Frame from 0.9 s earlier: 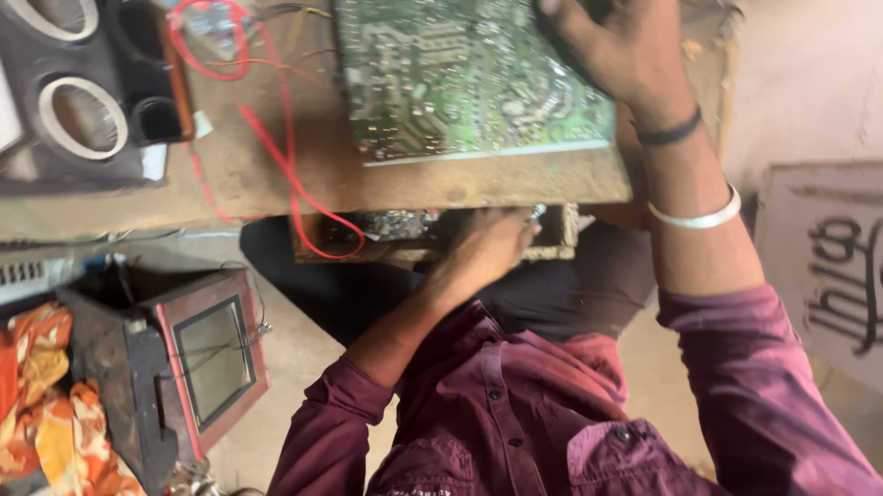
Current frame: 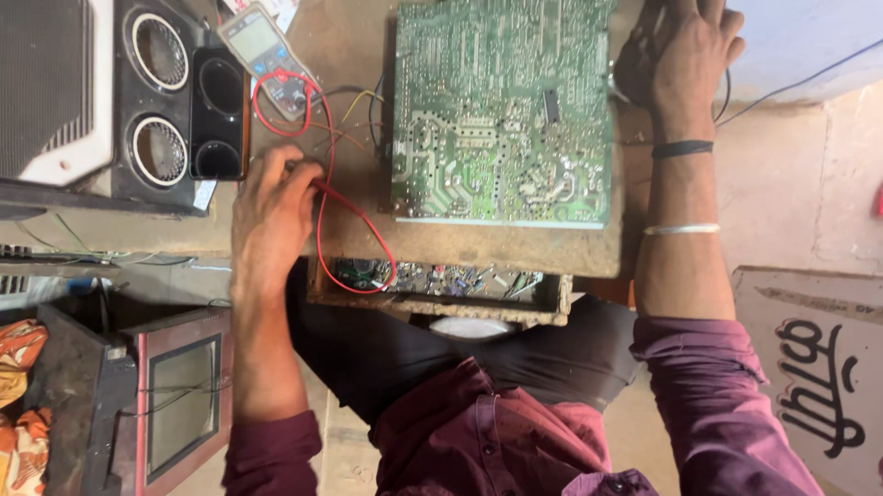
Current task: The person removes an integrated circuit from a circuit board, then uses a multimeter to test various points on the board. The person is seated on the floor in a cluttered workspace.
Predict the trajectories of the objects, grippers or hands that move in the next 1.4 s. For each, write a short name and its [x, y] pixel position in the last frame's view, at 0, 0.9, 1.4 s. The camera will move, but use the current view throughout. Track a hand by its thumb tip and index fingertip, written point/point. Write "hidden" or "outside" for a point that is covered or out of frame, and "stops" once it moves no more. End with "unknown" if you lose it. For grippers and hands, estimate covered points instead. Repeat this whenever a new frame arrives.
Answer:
black integrated circuit chip: [552, 106] [555, 101] [566, 90]
red multimeter probe with lead: [306, 175] outside outside
left hand: [309, 193]/[316, 170] outside outside
right hand: [651, 42]/outside [553, 112]/[548, 61] [555, 95]/[547, 51]

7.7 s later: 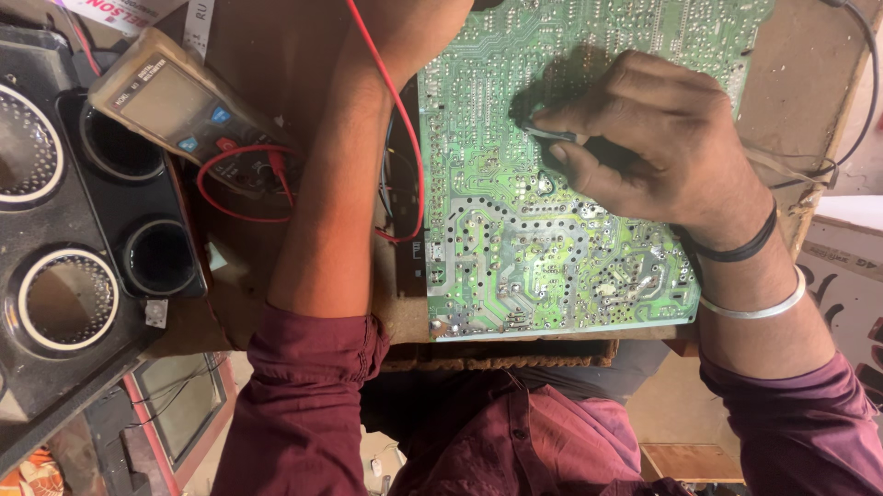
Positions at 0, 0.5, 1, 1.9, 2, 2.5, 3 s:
black integrated circuit chip: [549, 134] [538, 140] hidden hidden hidden hidden [513, 106]
right hand: [554, 149]/[557, 133] [548, 155]/[547, 137] [549, 149]/[538, 140] [572, 194]/[563, 170] [582, 195]/[573, 170] [595, 191]/[587, 158] [526, 129]/[527, 93]

